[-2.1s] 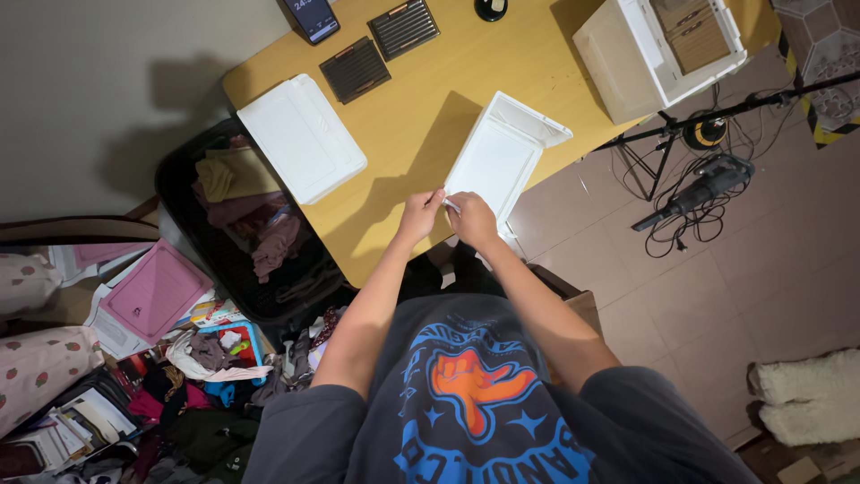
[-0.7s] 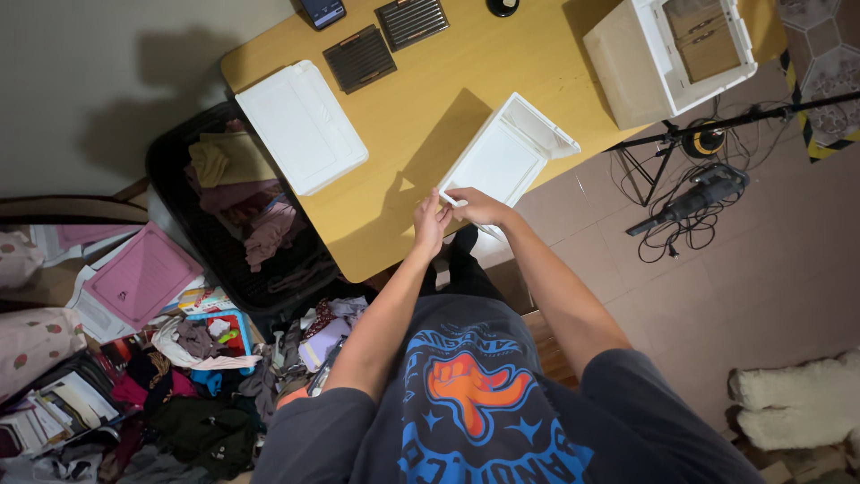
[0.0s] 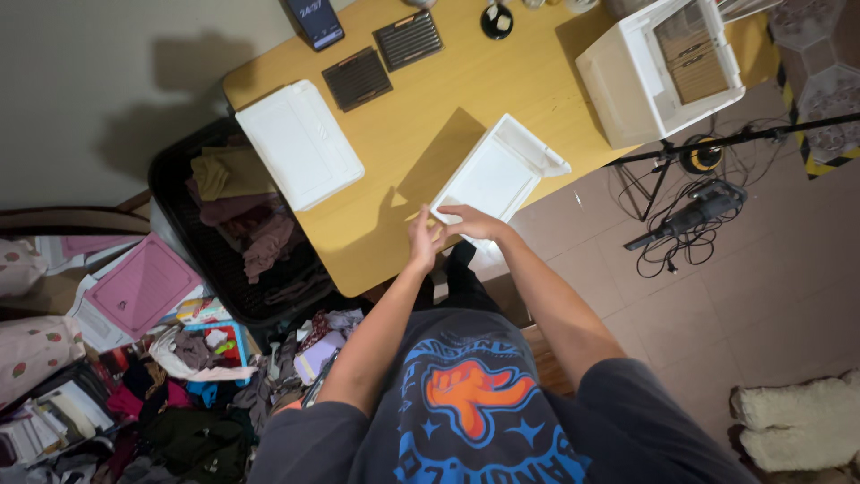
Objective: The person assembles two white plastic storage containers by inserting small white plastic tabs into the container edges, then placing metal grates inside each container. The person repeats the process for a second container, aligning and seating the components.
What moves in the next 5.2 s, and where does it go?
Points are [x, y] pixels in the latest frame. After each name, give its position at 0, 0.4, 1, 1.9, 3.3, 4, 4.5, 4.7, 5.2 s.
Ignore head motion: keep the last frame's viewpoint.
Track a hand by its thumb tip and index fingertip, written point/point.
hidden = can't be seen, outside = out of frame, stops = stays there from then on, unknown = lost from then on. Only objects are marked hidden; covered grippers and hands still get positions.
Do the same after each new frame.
white plastic storage container: [497, 181] [489, 182] [483, 187] [480, 154] [467, 154] [470, 146] stops
left hand: [423, 209]/[425, 212] [422, 191]/[407, 181] [436, 187]/[436, 175] [437, 130]/[448, 117] [444, 216]/[438, 216] [427, 192]/[421, 179] [427, 185]/[421, 180] stops
right hand: [443, 232]/[437, 208] [505, 202]/[511, 185] [467, 178]/[469, 169] [477, 135]/[476, 135] [492, 202]/[496, 190] [448, 208]/[440, 204] [433, 208]/[435, 202] [433, 204]/[435, 202] [435, 201]/[436, 202]

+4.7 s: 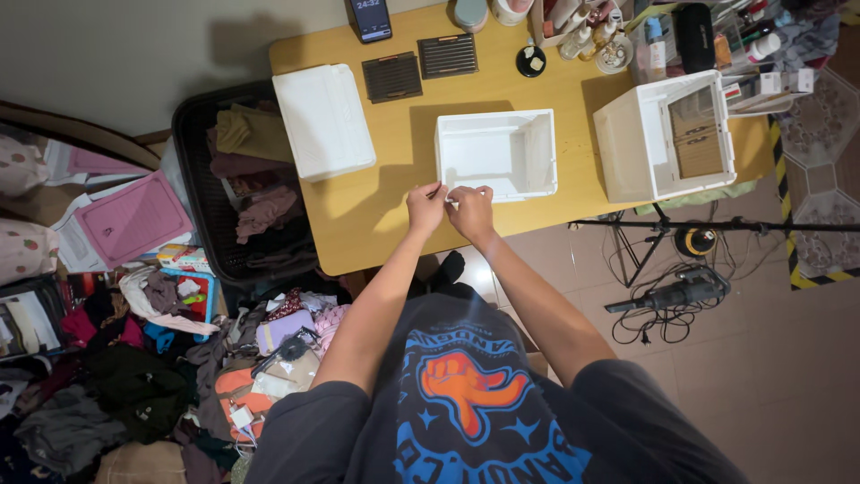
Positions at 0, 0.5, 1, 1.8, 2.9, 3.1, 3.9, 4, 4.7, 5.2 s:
white plastic storage container: [496, 156] [496, 155] [502, 154] [503, 154] [514, 151] [520, 154] [495, 164] [496, 166] [501, 164] [484, 164]
left hand: [445, 186]/[442, 184] [446, 185]/[442, 182] [448, 185]/[443, 186] [449, 186]/[449, 198] [465, 190]/[457, 181] [506, 205]/[500, 188] [544, 210]/[542, 208] [545, 210]/[543, 210] [552, 212]/[554, 200] [528, 222]/[526, 200]
right hand: [447, 204]/[449, 203] [449, 203]/[450, 204] [458, 216]/[466, 205] [445, 198]/[453, 198] [504, 233]/[509, 223] [539, 239]/[538, 238] [556, 209]/[551, 203] [555, 208]/[551, 204] [559, 209]/[555, 200] [550, 216]/[546, 199]

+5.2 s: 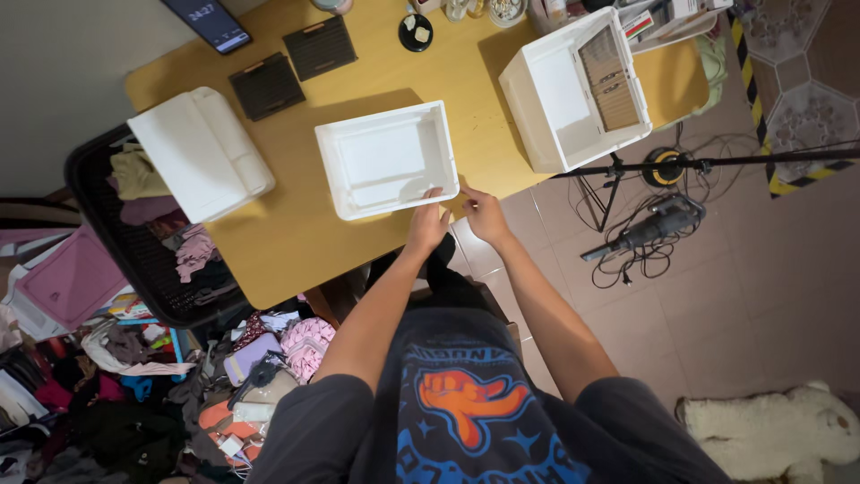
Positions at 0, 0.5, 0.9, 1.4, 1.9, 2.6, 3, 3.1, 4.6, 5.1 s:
white plastic storage container: [386, 160] [385, 163] [388, 161] [398, 165] [388, 174] [388, 175] [401, 176] [402, 176] [407, 198] [407, 198]
left hand: [447, 212]/[440, 189] [453, 202]/[451, 194] [433, 231]/[428, 210] [336, 194]/[332, 180] [331, 213]/[330, 196] [341, 218]/[363, 209] [336, 212]/[330, 205] [344, 210]/[341, 199] [286, 167]/[284, 159] [265, 81]/[262, 79]
right hand: [467, 203]/[459, 185] [458, 206]/[449, 189] [469, 206]/[463, 188] [468, 193]/[457, 179] [445, 174]/[443, 154] [372, 128]/[369, 121] [417, 184]/[441, 149] [417, 211]/[447, 180] [356, 120]/[364, 124] [332, 73]/[336, 69]

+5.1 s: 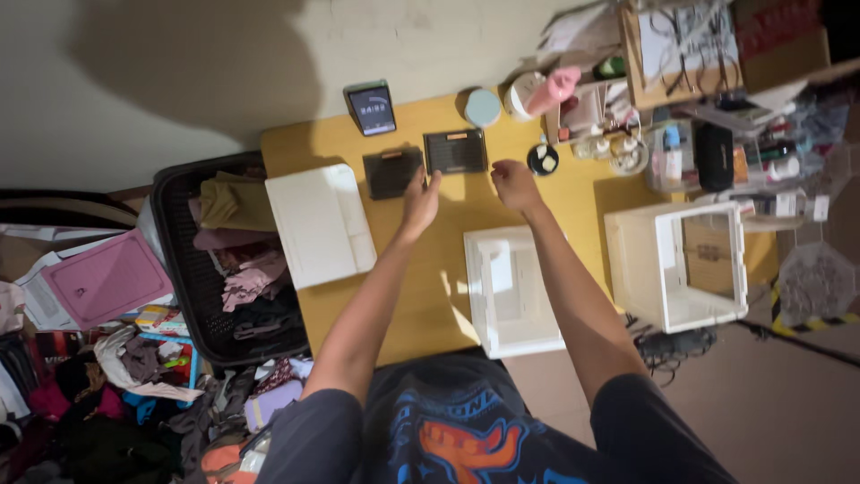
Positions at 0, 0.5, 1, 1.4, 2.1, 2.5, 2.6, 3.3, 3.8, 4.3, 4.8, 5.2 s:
white plastic storage container: [517, 290] [517, 290] [517, 290] [517, 290] [517, 290] [517, 290] [517, 290] [538, 297] [544, 309] [544, 305] [541, 304] [551, 304]
dark translucent ribbed grate: [456, 152] [451, 149] [447, 153] [466, 228] [542, 354] [570, 377] [572, 361] [563, 334] [562, 337] [569, 340] [578, 352] [585, 348]
left hand: [438, 171]/[426, 162] [442, 148]/[433, 150] [440, 168]/[422, 162] [422, 231]/[416, 215] [513, 319]/[519, 306] [552, 331]/[555, 314] [537, 304]/[536, 290] [496, 291]/[496, 292] [493, 297]/[501, 293] [491, 295]/[498, 292] [490, 294]/[497, 292] [502, 300]/[505, 296]
right hand: [497, 176]/[496, 169] [472, 161]/[474, 146] [470, 159]/[485, 136] [502, 241]/[503, 228] [573, 337]/[559, 331] [582, 362]/[579, 344] [583, 350]/[583, 335] [570, 322]/[570, 316] [564, 318]/[566, 313] [565, 312]/[568, 309] [568, 313]/[573, 310] [569, 307]/[576, 303]

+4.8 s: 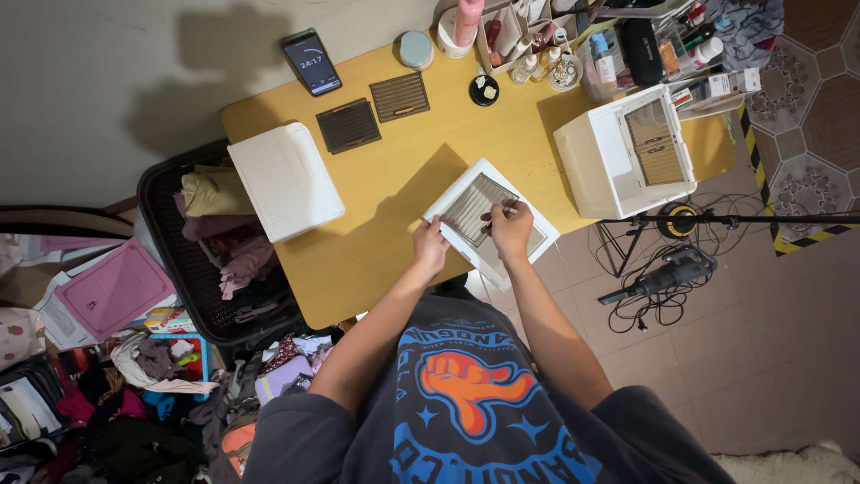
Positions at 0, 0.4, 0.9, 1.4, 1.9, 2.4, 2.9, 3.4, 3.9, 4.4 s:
white plastic storage container: [489, 222] [494, 216] [495, 215] [496, 215] [494, 217] [491, 216] [484, 218] [467, 209] [451, 195] [449, 193]
dark translucent ribbed grate: [480, 210] [484, 203] [482, 201] [484, 199] [481, 200] [477, 204] [452, 186] stops
left hand: [435, 217]/[443, 216] [443, 218]/[448, 215] [450, 219]/[449, 227] [451, 220]/[452, 227] [450, 221]/[450, 234] [447, 223]/[452, 225] [460, 237]/[459, 237] [446, 215]/[445, 219] [425, 210]/[397, 197] [445, 234]/[411, 214]
right hand: [495, 206]/[502, 204] [498, 201]/[506, 199] [475, 212]/[487, 213] [476, 209]/[481, 213] [474, 210]/[477, 211] [477, 211]/[478, 221] [521, 212]/[530, 202] [509, 218]/[517, 199] [485, 219]/[503, 187] [468, 233]/[488, 195]

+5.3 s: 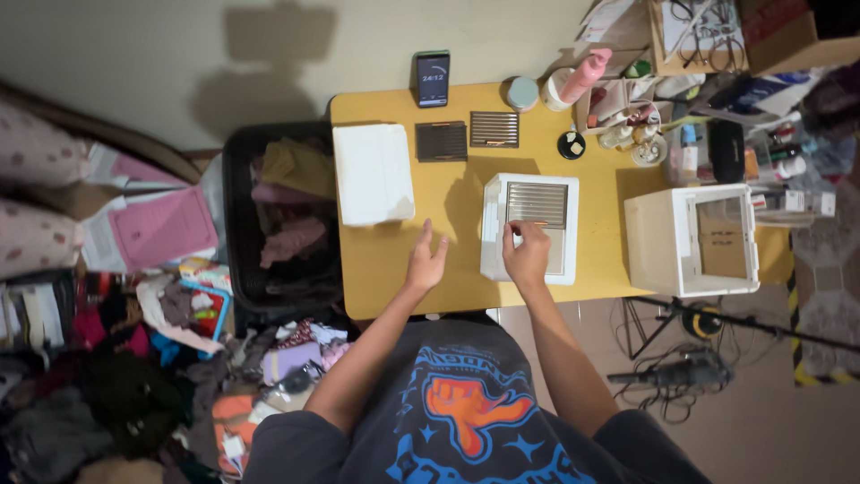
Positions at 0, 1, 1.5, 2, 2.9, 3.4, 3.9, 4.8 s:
white plastic storage container: [529, 229] [529, 229] [529, 229] [529, 229] [543, 206] [529, 207] [516, 202] [521, 202]
dark translucent ribbed grate: [494, 129] [475, 129] [483, 120] [525, 179] [550, 234] [546, 219] [530, 221] [534, 227]
left hand: [444, 239]/[426, 221] [463, 147]/[454, 144] [466, 157]/[454, 151] [516, 207]/[519, 183] [529, 237]/[529, 230] [513, 234]/[503, 214] [491, 236]/[490, 222] [495, 239]/[494, 225]
right hand: [506, 226]/[510, 224] [486, 139]/[486, 134] [483, 128]/[490, 132] [546, 176]/[539, 182] [581, 242]/[586, 210] [573, 220]/[577, 212] [556, 225]/[560, 214] [556, 231]/[554, 220]

